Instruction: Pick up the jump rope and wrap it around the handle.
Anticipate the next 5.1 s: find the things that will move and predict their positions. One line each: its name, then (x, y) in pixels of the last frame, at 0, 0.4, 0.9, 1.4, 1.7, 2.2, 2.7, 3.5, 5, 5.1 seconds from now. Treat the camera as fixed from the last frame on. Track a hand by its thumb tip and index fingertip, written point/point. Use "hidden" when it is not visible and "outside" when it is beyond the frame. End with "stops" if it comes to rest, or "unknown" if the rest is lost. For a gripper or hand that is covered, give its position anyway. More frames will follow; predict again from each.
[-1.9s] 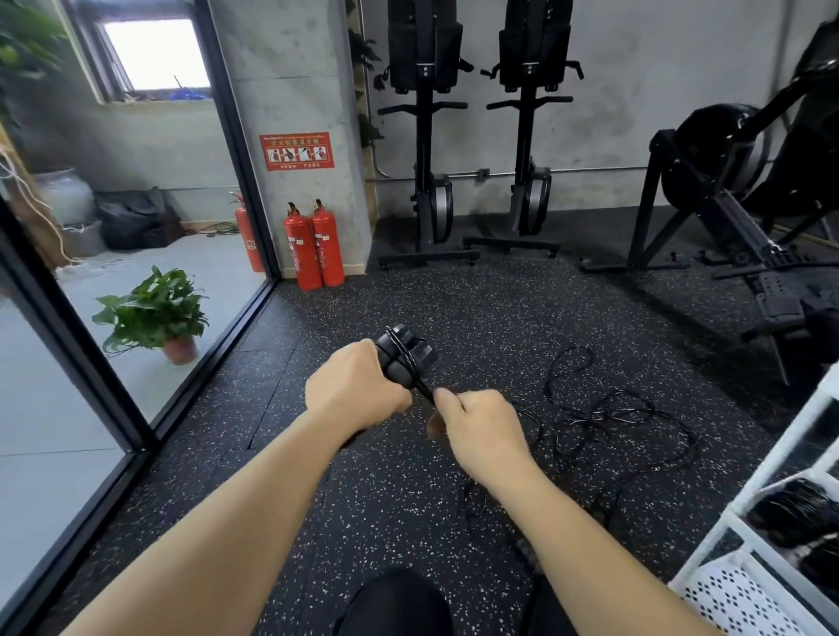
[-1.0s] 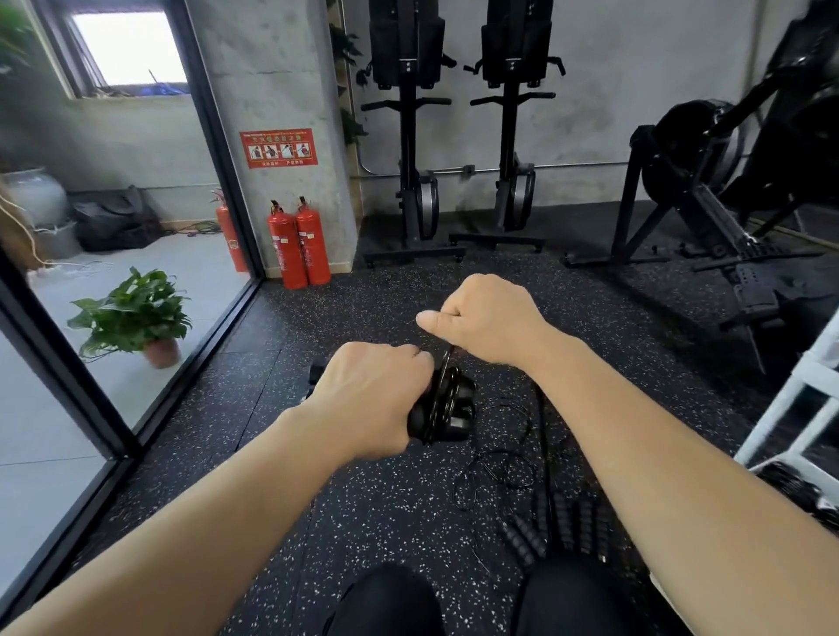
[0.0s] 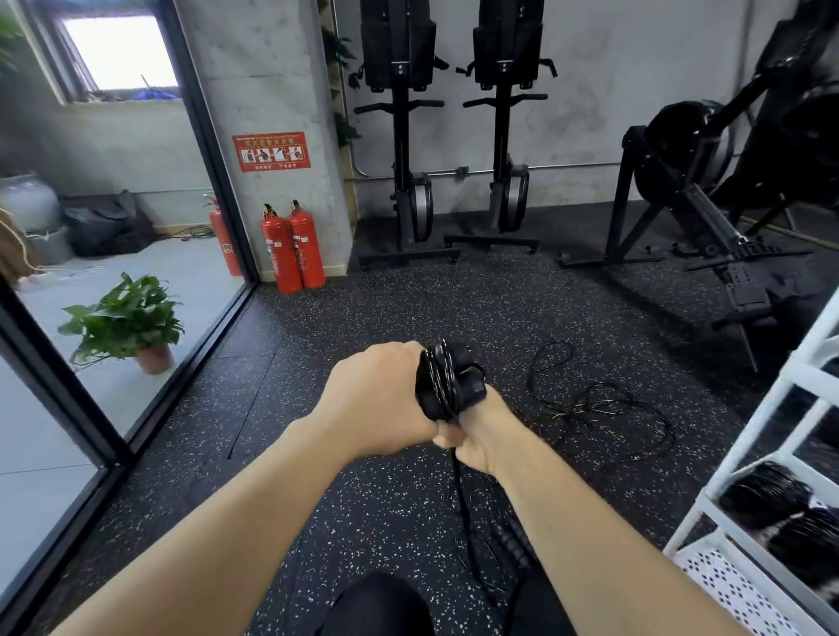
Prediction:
black jump rope with foam handles: (433, 384) (414, 366) (399, 355) (434, 379) (445, 386) (450, 375) (417, 360) (424, 365) (396, 386) (396, 387)
left hand: (440, 421)/(420, 390) (423, 403)/(398, 374) (406, 364)/(385, 375) (433, 374)/(420, 363) (460, 390)/(438, 366) (453, 396)/(450, 349) (427, 384)/(411, 355) (429, 396)/(408, 377) (407, 417)/(393, 408) (403, 418)/(394, 410)
right hand: (442, 394)/(439, 395) (431, 389)/(428, 420) (433, 402)/(451, 418) (427, 321)/(459, 347) (429, 302)/(475, 322) (439, 340)/(459, 358) (438, 382)/(429, 392) (436, 358)/(436, 379) (434, 386)/(457, 410) (434, 385)/(456, 408)

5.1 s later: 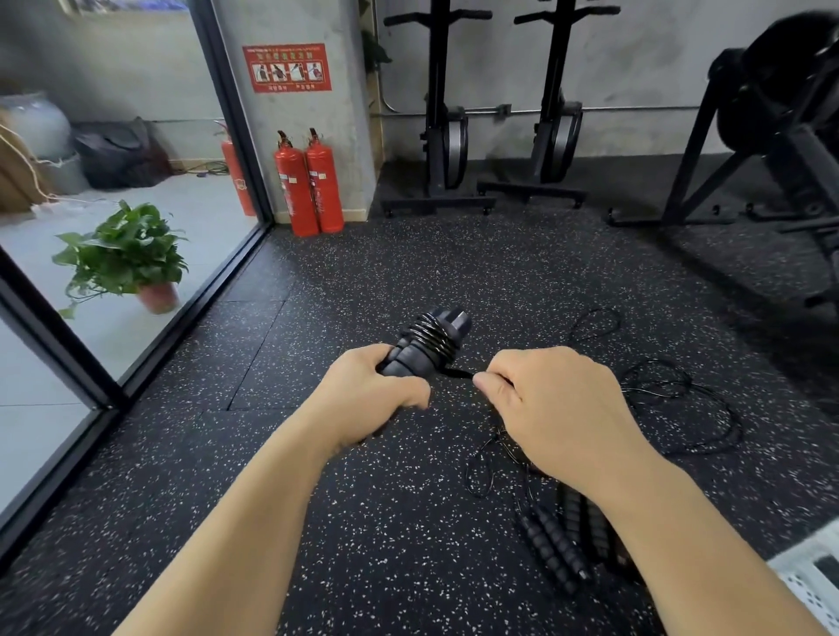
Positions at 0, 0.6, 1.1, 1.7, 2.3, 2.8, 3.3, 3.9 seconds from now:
black jump rope with foam handles: (417, 355) (444, 401) (481, 454) (496, 440) (463, 361) (440, 353) (439, 354) (404, 340)
left hand: (424, 401)/(411, 387) (442, 414)/(427, 401) (453, 453)/(459, 435) (470, 464)/(479, 436) (465, 406)/(455, 373) (450, 390)/(424, 345) (449, 383)/(411, 357) (414, 377)/(389, 354)
right hand: (476, 358)/(508, 396) (442, 353)/(501, 388) (454, 342)/(526, 384) (454, 366)/(480, 407) (478, 385)/(476, 391) (458, 376)/(442, 392) (430, 352)/(438, 384) (450, 358)/(467, 408)

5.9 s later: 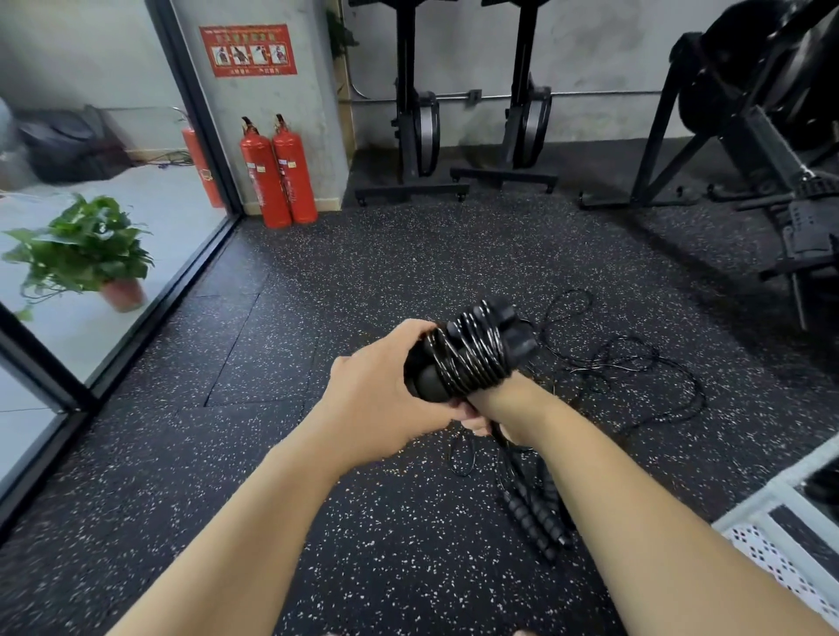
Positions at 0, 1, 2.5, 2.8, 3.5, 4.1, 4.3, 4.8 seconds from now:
black jump rope with foam handles: (452, 359) (352, 329) (468, 391) (459, 369) (343, 321) (375, 359) (416, 400) (453, 441)
left hand: (454, 410)/(455, 341) (351, 361)/(334, 365) (447, 410)/(467, 392) (433, 401)/(457, 347) (356, 391)/(341, 351) (363, 374)/(350, 352) (391, 382)/(394, 357) (417, 451)/(416, 439)
right hand: (457, 394)/(459, 403) (381, 375)/(418, 402) unknown

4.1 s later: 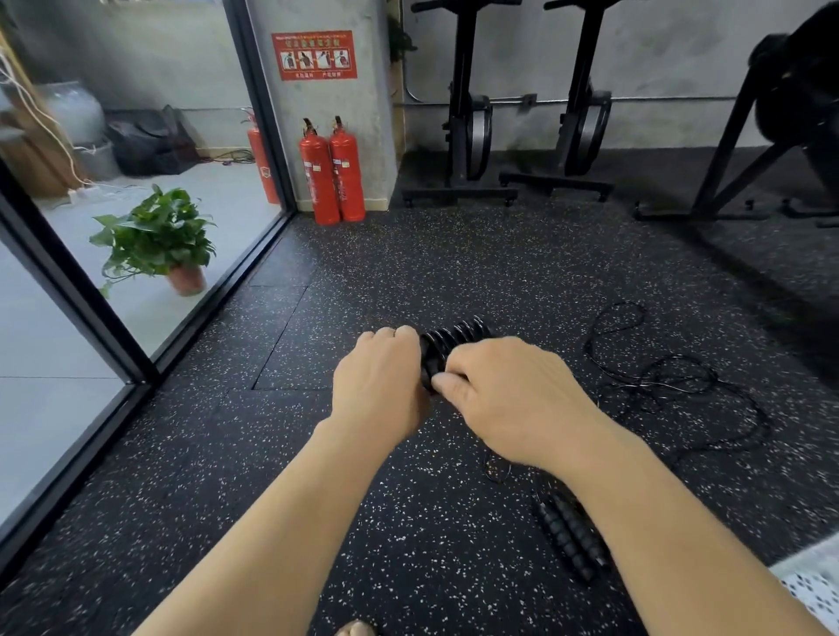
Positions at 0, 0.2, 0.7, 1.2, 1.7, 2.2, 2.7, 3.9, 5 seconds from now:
black jump rope with foam handles: (435, 354) (473, 398) (511, 442) (513, 388) (472, 319) (417, 310) (431, 307) stops
left hand: (419, 369)/(407, 346) (446, 379)/(451, 355) (472, 449)/(473, 436) (479, 433)/(514, 352) (467, 389)/(478, 357) (428, 357)/(443, 338) (431, 364)/(431, 332) (443, 340)/(450, 340) (443, 336)/(454, 344)
right hand: (430, 362)/(466, 396) (451, 358)/(486, 377) (485, 393)/(513, 412) (512, 337)/(509, 386) (479, 331)/(477, 367) (483, 341)/(481, 357) (461, 385)/(456, 371) (432, 359)/(450, 309) (435, 356)/(443, 322)

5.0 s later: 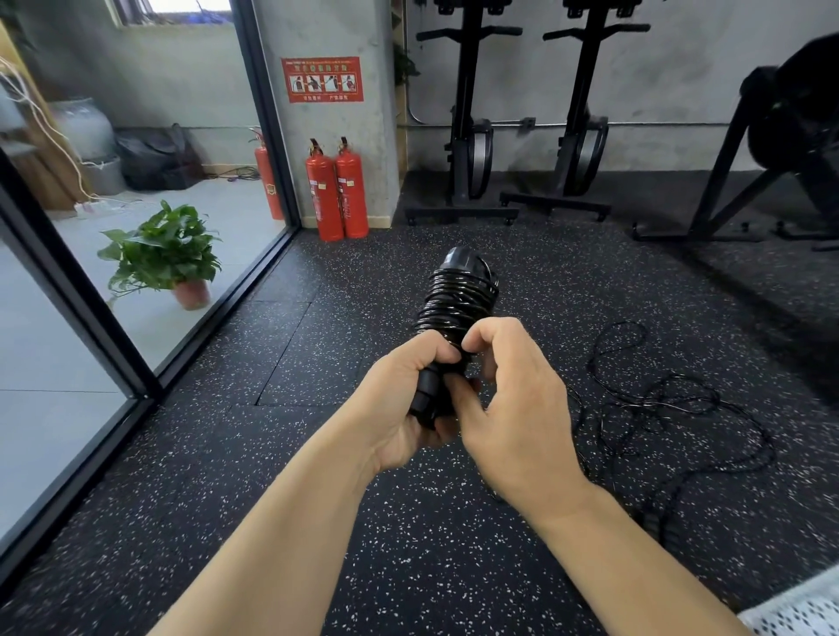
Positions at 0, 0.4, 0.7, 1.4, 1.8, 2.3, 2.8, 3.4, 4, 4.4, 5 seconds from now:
black jump rope with foam handles: (450, 330) (443, 341) (459, 344) (470, 342) (481, 339) (472, 341) (480, 348) (483, 356) (469, 356) (466, 358) (495, 348)
left hand: (462, 357)/(473, 366) (450, 365)/(463, 374) (460, 371)/(471, 386) (468, 358)/(496, 374) (485, 337)/(510, 366) (476, 345)/(501, 370) (484, 356)/(503, 380) (489, 351)/(508, 389) (476, 357)/(491, 386) (472, 360)/(487, 386) (505, 349)/(517, 380)
right hand: (454, 377)/(464, 345) (451, 380)/(445, 343) (466, 366)/(461, 347) (459, 375)/(470, 351) (480, 363)/(489, 356) (476, 354)/(480, 353) (498, 347)/(493, 364) (504, 348)/(503, 357) (486, 361)/(481, 360) (479, 361)/(474, 357) (516, 339)/(510, 340)

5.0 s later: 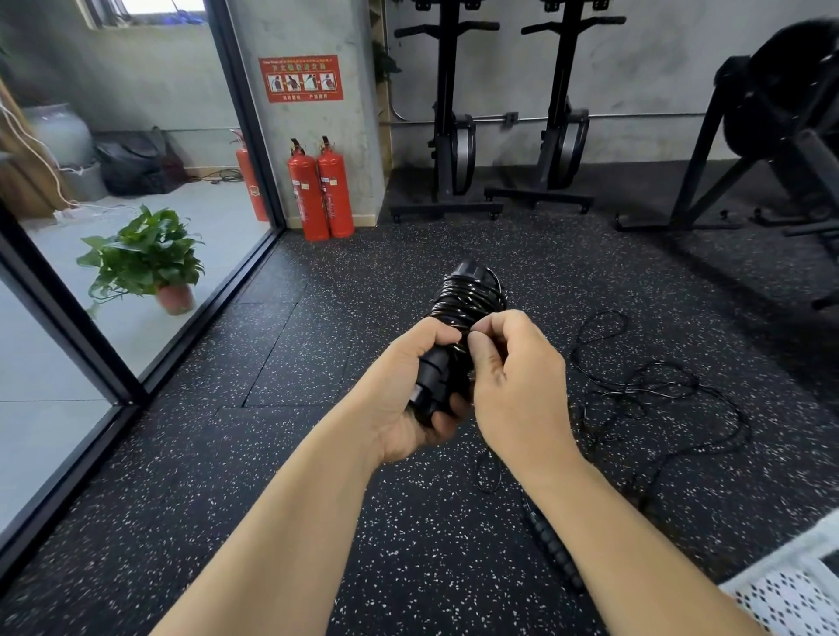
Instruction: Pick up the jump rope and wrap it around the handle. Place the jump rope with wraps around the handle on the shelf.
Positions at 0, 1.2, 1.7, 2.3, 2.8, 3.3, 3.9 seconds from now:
black jump rope with foam handles: (454, 338) (452, 345) (459, 340) (513, 386) (650, 431) (818, 540) (728, 523)
left hand: (464, 338)/(475, 368) (460, 333)/(469, 375) (447, 343)/(446, 329) (489, 376)/(496, 359) (619, 409)/(621, 383) (820, 538)/(778, 484) (727, 503)/(731, 501)
right hand: (473, 329)/(469, 330) (467, 333)/(472, 333) (469, 331)/(466, 342) (513, 356)/(520, 370) (666, 406)/(657, 419) outside/(829, 529) (736, 524)/(742, 515)

